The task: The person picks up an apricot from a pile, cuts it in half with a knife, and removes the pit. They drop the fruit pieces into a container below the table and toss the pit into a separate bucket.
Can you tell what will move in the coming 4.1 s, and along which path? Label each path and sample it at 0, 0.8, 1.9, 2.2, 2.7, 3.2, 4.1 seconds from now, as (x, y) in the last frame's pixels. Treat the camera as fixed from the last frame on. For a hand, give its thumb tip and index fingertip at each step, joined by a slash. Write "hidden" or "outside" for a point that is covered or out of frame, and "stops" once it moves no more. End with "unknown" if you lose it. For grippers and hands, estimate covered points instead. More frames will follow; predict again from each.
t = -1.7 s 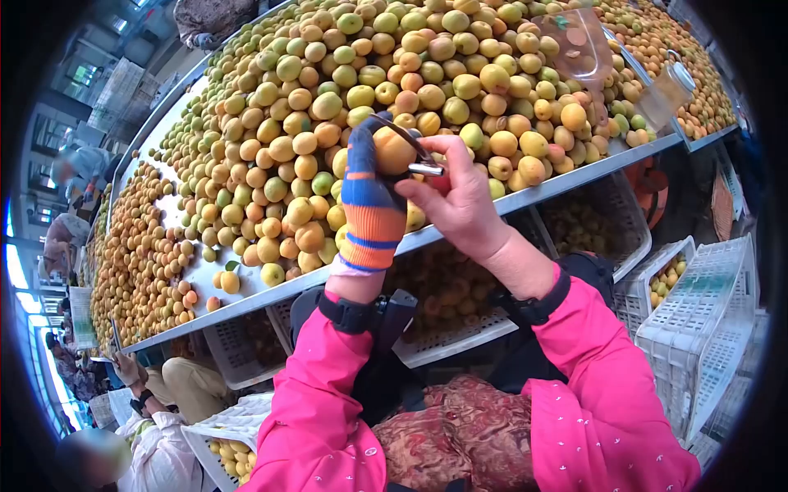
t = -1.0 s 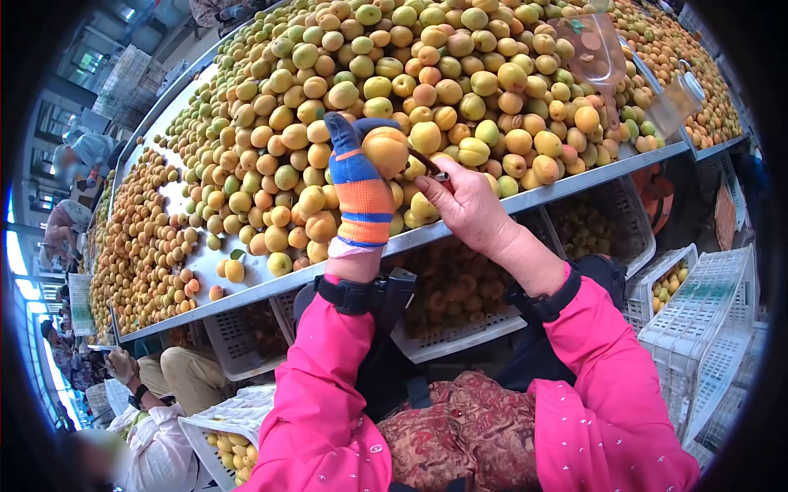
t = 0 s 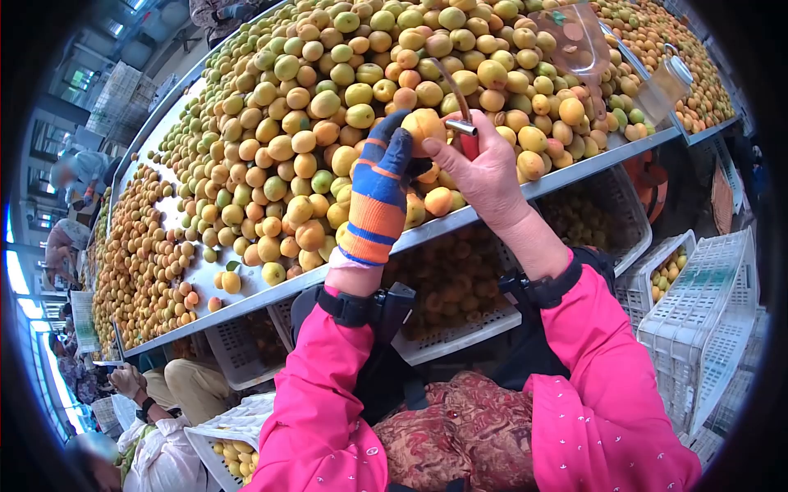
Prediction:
red-handled knife: (467, 128) (468, 149) (539, 113) (523, 111) (431, 151) (426, 167) (454, 175)
yellow-orange apricot: (422, 132) (360, 144) (469, 189) (472, 198) (415, 157) (401, 178) hidden
left hand: (398, 130)/(412, 114) (325, 129)/(355, 127) (450, 155)/(467, 169) (460, 163)/(472, 178) (391, 129)/(426, 139) (377, 148)/(410, 159) (414, 193)/(416, 184)
right hand: (436, 138)/(445, 127) (478, 108)/(446, 138) (541, 90)/(516, 126) (514, 88)/(500, 123) (418, 160)/(427, 151) (411, 181)/(413, 169) (444, 212)/(430, 171)

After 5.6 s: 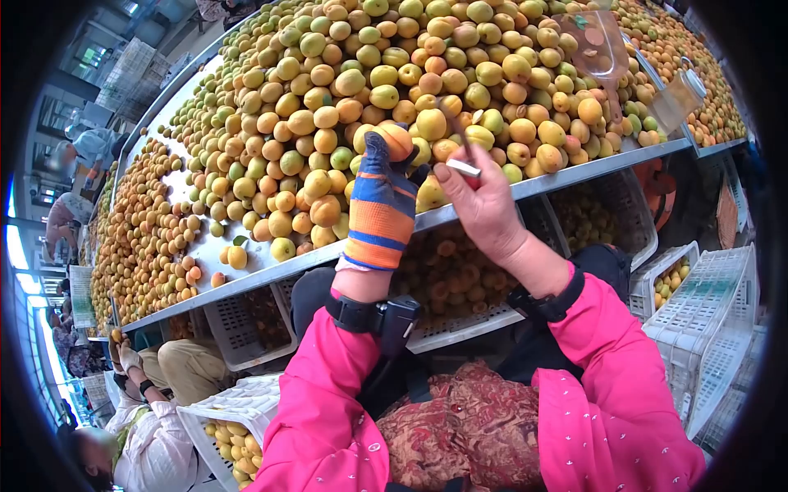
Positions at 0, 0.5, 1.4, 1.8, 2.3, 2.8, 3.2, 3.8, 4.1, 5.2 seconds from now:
red-handled knife: (467, 166) (488, 140) hidden (618, 119) (467, 157) (472, 151) (480, 141) (501, 137) (511, 129) (548, 125)
small deep-orange apricot: (393, 143) (441, 143) (430, 130) (433, 140) (443, 150) (441, 149) (450, 161) (446, 172) (450, 173) outside
left hand: (370, 139)/(401, 126) (424, 147)/(428, 130) (398, 138)/(414, 123) (399, 131)/(427, 132) (407, 139)/(433, 144) (399, 130)/(425, 139) (420, 136)/(440, 136) (442, 167)/(448, 159) (441, 146)/(458, 161) outside
right hand: (431, 180)/(437, 157) (459, 154)/(451, 130) unknown

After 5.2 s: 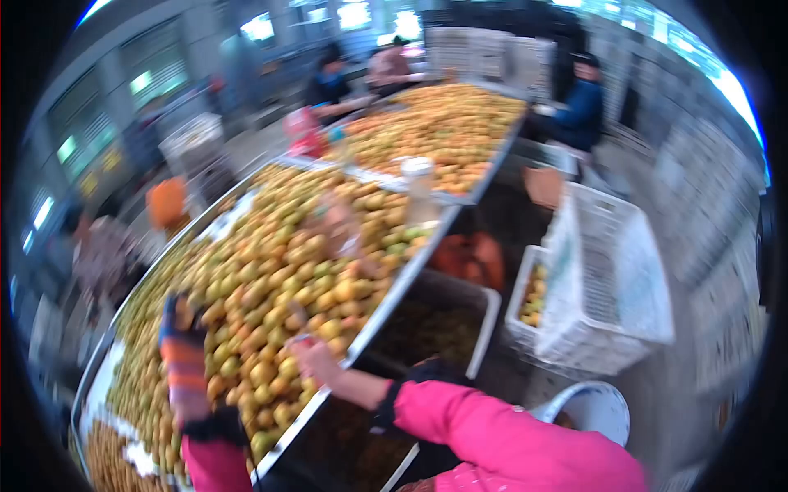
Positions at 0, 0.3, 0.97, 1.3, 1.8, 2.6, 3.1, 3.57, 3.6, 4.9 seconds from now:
red-handled knife: (304, 341) (324, 327) (300, 341) (293, 344) (271, 339) (250, 338) (282, 321) (266, 355) stops
small deep-orange apricot: (183, 314) (276, 395) (262, 396) (256, 399) (245, 406) (248, 396) (270, 387) hidden hidden (257, 393)
left hand: (174, 303)/(180, 293) (258, 379)/(273, 383) (245, 382)/(261, 385) (237, 386)/(253, 387) (228, 395)/(243, 395) (226, 383)/(246, 384) (249, 373)/(275, 374) (271, 386)/(280, 377) (273, 387)/(279, 379) (244, 383)/(258, 379)
right hand: (292, 342)/(291, 347) (309, 325)/(313, 339) (286, 341)/(293, 353) (279, 349)/(290, 358) (253, 332)/(262, 341) (240, 333)/(251, 353) (273, 313)/(279, 337) (250, 355)/(258, 361) (250, 355)/(259, 363) (262, 358)/(266, 351)

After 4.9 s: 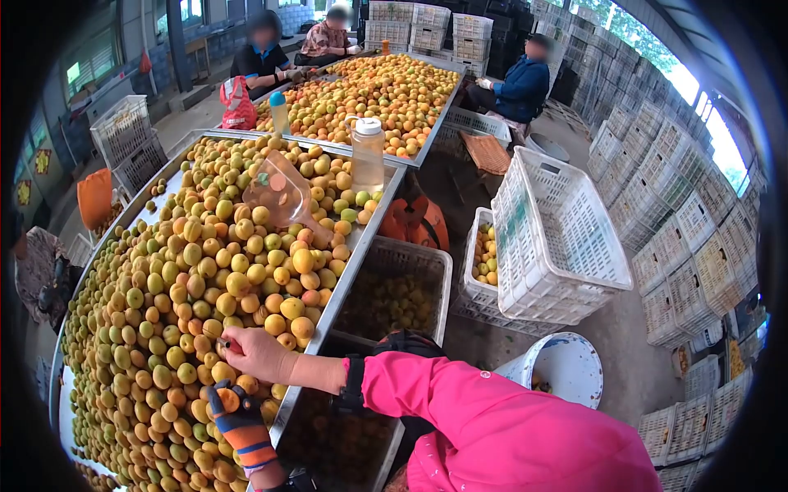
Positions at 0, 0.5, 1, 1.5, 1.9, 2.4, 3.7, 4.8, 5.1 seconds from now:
red-handled knife: (230, 346) (235, 344) (251, 314) (237, 332) (238, 346) (235, 345) (270, 293) (276, 285) (277, 283)
small deep-orange apricot: (228, 399) (239, 399) (251, 397) (265, 396) (255, 401) (260, 397) (338, 466) (310, 482) (303, 491)
left hand: (210, 390)/(225, 382) (222, 391)/(233, 385) (227, 387)/(252, 384) (247, 381)/(265, 387) (238, 387)/(252, 390) (245, 385)/(259, 384) (318, 464)/(332, 459) outside/(308, 468) outside/(293, 471)
right hand: (226, 355)/(229, 346) (224, 356)/(234, 350) (236, 324)/(244, 325) (223, 340)/(232, 341) (228, 354)/(235, 353) (223, 356)/(231, 354) (253, 303)/(262, 307) (259, 293)/(267, 298) (257, 293)/(266, 296)

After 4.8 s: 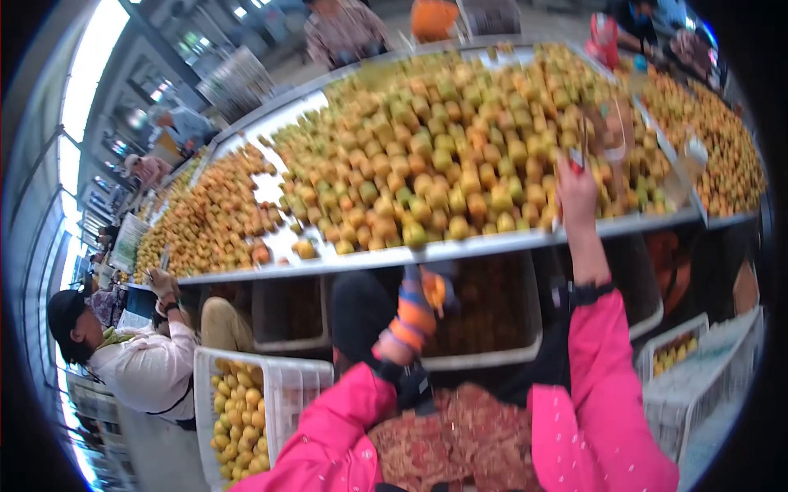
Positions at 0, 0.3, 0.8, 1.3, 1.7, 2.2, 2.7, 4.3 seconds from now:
red-handled knife: (576, 164) (578, 164) (582, 164) (579, 163) (581, 164) (555, 184) (508, 84) (622, 182)
small deep-orange apricot: (435, 289) (438, 274) (452, 310) hidden hidden hidden hidden hidden
left hand: (405, 262)/(447, 283) (394, 242)/(454, 259) (460, 310)/(461, 302) (446, 317)/(444, 318) (449, 320)/(447, 320) (451, 328)/(451, 329) (463, 331)/(461, 328) (447, 344)/(451, 339)
right hand: (561, 156)/(562, 165) (561, 155)/(562, 164) (565, 155)/(566, 163) (564, 155)/(565, 162) (565, 154)/(567, 162) (546, 169)/(546, 177) (492, 76)/(502, 82) (610, 194)/(618, 195)

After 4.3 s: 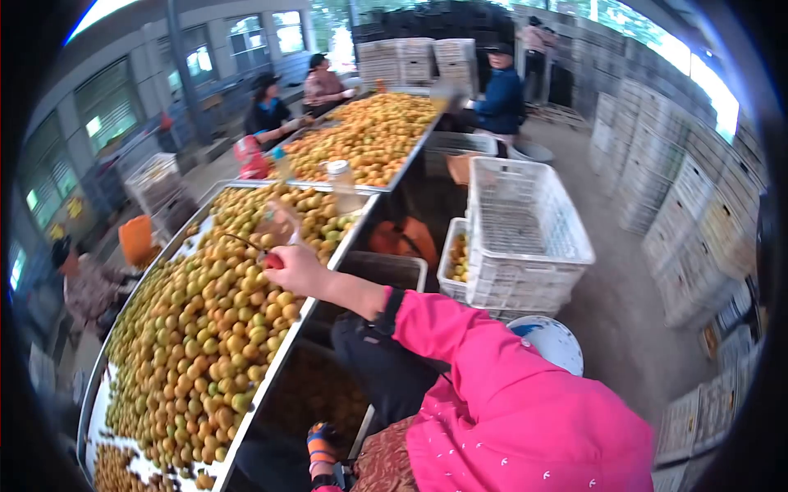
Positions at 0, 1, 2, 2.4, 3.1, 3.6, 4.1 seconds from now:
red-handled knife: (270, 258) (529, 237) (257, 209) (155, 259) (163, 271) (225, 279) (520, 225)
left hand: (337, 435)/(334, 431) (359, 380)/(358, 374) (346, 421)/(344, 422) (349, 413)/(346, 411) (341, 411)/(338, 409) (343, 421)/(340, 420) (343, 426)/(344, 431)
right hand: (269, 270)/(275, 265) (529, 237)/(535, 238) (257, 221)/(265, 211) (157, 267)/(167, 259) (167, 279)/(175, 270) (226, 289)/(238, 288) (511, 223)/(518, 224)

